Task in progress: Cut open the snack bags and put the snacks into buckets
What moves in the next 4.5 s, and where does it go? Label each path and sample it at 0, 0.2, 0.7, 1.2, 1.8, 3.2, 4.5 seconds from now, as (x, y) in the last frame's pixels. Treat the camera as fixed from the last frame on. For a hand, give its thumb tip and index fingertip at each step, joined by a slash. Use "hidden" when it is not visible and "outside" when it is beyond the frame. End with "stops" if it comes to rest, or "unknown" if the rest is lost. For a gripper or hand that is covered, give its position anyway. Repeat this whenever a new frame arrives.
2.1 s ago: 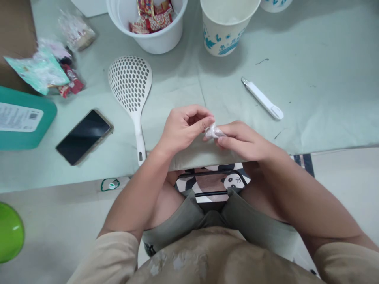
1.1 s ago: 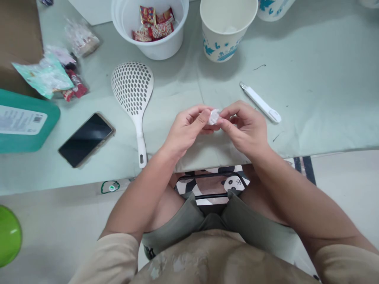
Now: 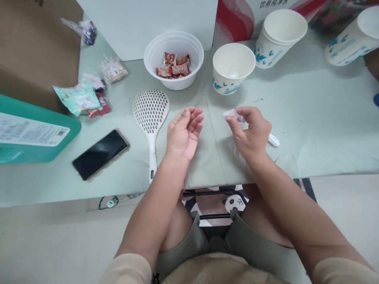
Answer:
small crumpled plastic wad: (232, 114) (234, 115) (249, 61) hidden hidden (231, 73) (231, 73)
mint green snack packet: (78, 97) (78, 97) (78, 97) (78, 97) (75, 97) (214, 119) (194, 113)
clear plastic wrap sheet: (79, 95) (79, 95) (79, 95) (79, 95) (82, 97) (215, 118) (195, 113)
white utility knife: (272, 139) (272, 139) (272, 139) hidden hidden (258, 125) (216, 140)
left hand: (192, 103)/(191, 110) (185, 98)/(187, 110) (166, 91)/(175, 110) (100, 125)/(105, 117) (80, 133)/(87, 132) (204, 121)/(202, 120) (185, 103)/(179, 125)
right hand: (226, 116)/(231, 113) (226, 116)/(231, 118) (245, 71)/(237, 61) (119, 108)/(125, 112) (93, 106)/(76, 97) (257, 132)/(256, 123) (218, 146)/(204, 135)

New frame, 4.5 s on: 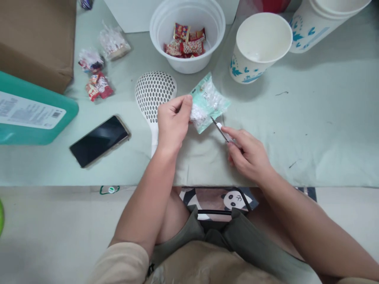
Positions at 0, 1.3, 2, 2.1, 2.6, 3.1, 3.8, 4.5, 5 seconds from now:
mint green snack packet: (207, 103) (237, 115) (224, 114) (228, 119) (236, 131) (237, 134) (237, 136) (229, 137) (224, 118)
clear plastic wrap sheet: (208, 103) (235, 119) (219, 126) (221, 130) (226, 140) (233, 137) (236, 137) (224, 140) (235, 117)
white utility knife: (229, 137) (267, 112) stops
left hand: (198, 89)/(188, 116) (227, 123)/(229, 118) (211, 116)/(213, 114) (214, 117)/(217, 117) (225, 130)/(227, 129) (220, 132)/(225, 128) (225, 135)/(230, 130) (220, 128)/(223, 131) (209, 112)/(205, 121)
right hand: (230, 144)/(216, 130) (238, 133)/(238, 135) (240, 141)/(241, 141) (246, 133)/(252, 126) (253, 129)/(251, 130) (274, 116)/(261, 123) (276, 118)/(275, 116) (248, 134)/(242, 135) (260, 132)/(246, 134)

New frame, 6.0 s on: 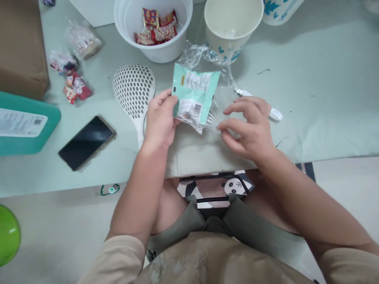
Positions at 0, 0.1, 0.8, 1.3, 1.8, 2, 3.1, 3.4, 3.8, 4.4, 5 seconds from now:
mint green snack packet: (194, 95) (193, 94) (223, 106) (221, 109) (224, 109) (222, 113) (221, 118) (222, 118) (225, 119) (270, 163) (275, 174)
clear plastic wrap sheet: (207, 85) (206, 84) (228, 102) (225, 101) (199, 114) (200, 122) (196, 127) (195, 134) (194, 132) (209, 126) (207, 122)
left hand: (179, 95)/(180, 97) (180, 96)/(179, 97) (208, 107)/(199, 100) (202, 115)/(202, 121) (178, 117)/(177, 122) (190, 116)/(183, 102) (190, 153)/(189, 157) (175, 160)/(177, 165) (188, 154)/(192, 155) (213, 144)/(217, 118) (208, 142)/(209, 112)
right hand: (224, 126)/(218, 130) (226, 125)/(220, 128) (227, 111)/(236, 99) (228, 113)/(232, 104) (236, 114)/(234, 102) (236, 118)/(229, 104) (233, 121)/(226, 112) (233, 120)/(227, 114) (237, 124)/(227, 111) (246, 151)/(227, 133) (250, 155)/(234, 152)

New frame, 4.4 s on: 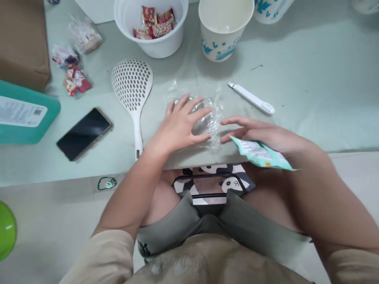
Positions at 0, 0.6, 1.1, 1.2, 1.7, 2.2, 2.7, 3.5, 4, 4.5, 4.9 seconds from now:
mint green snack packet: (262, 155) (267, 166) (248, 143) (237, 144) (243, 136) (257, 121) (173, 24) (149, 10) stops
clear plastic wrap sheet: (203, 118) (200, 114) (200, 128) (197, 128) (197, 132) (198, 128) (206, 131) (194, 122) (192, 117) (187, 122) (178, 109)
left hand: (207, 136)/(211, 111) (202, 135)/(203, 106) (197, 145)/(203, 113) (197, 148)/(203, 115) (195, 150)/(201, 117) (195, 151)/(202, 118) (197, 156)/(204, 121) (183, 111)/(190, 111) (166, 98)/(161, 78) (169, 99)/(165, 105) (152, 80)/(160, 93)
right hand: (236, 141)/(219, 125) (241, 145)/(226, 143) (236, 121)/(222, 108) (227, 122)/(211, 110) (230, 119)/(221, 112) (249, 102)/(243, 106) outside (210, 122)/(209, 118) (217, 121)/(216, 102) (219, 114)/(220, 93) (216, 95)/(204, 101)

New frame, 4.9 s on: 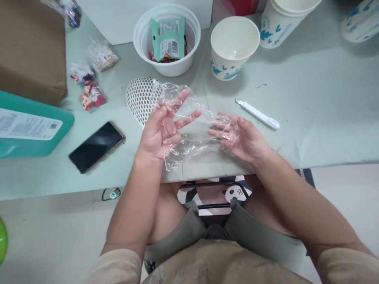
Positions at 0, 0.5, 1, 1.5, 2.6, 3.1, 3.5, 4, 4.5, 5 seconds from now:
clear plastic wrap sheet: (194, 126) (202, 134) (202, 132) (206, 132) (206, 124) (202, 120) (208, 128) (209, 125) (213, 127) (209, 126)
left hand: (175, 103)/(179, 112) (182, 113)/(182, 115) (191, 118)/(191, 124) (196, 126)/(190, 134) (179, 106)/(177, 115) (171, 101)/(174, 109) (187, 119)/(189, 118) (185, 120)/(176, 117) (177, 121)/(177, 118) (187, 112)/(184, 112)
right hand: (231, 115)/(216, 117) (223, 123)/(220, 119) (226, 117)/(225, 115) (229, 113)/(228, 121) (242, 100)/(230, 114) (231, 119)/(217, 122) (231, 113)/(224, 113) (236, 126)/(239, 129) (245, 130)/(231, 139) (241, 140)/(224, 132)

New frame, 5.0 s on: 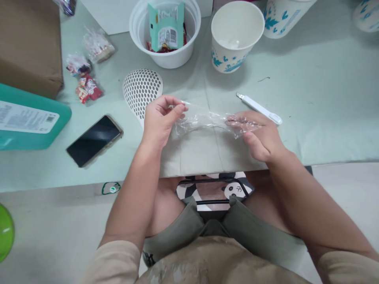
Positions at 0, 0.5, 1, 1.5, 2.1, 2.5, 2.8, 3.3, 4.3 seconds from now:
clear plastic wrap sheet: (207, 121) (202, 117) (205, 123) (202, 122) (200, 120) (209, 113) (207, 113) (212, 115) (217, 120)
left hand: (184, 106)/(181, 105) (181, 116)/(177, 90) (180, 120)/(180, 89) (180, 115)/(173, 81) (180, 110)/(172, 79) (183, 119)/(178, 83) (186, 118)/(177, 81) (194, 114)/(190, 109) (188, 118)/(182, 117)
right hand: (240, 135)/(223, 127) (240, 133)/(225, 135) (233, 113)/(232, 113) (223, 148)/(221, 125) (221, 132)/(225, 127) (245, 100)/(245, 108) (224, 121)/(232, 117) (229, 112)/(235, 113) (246, 114)/(245, 107)

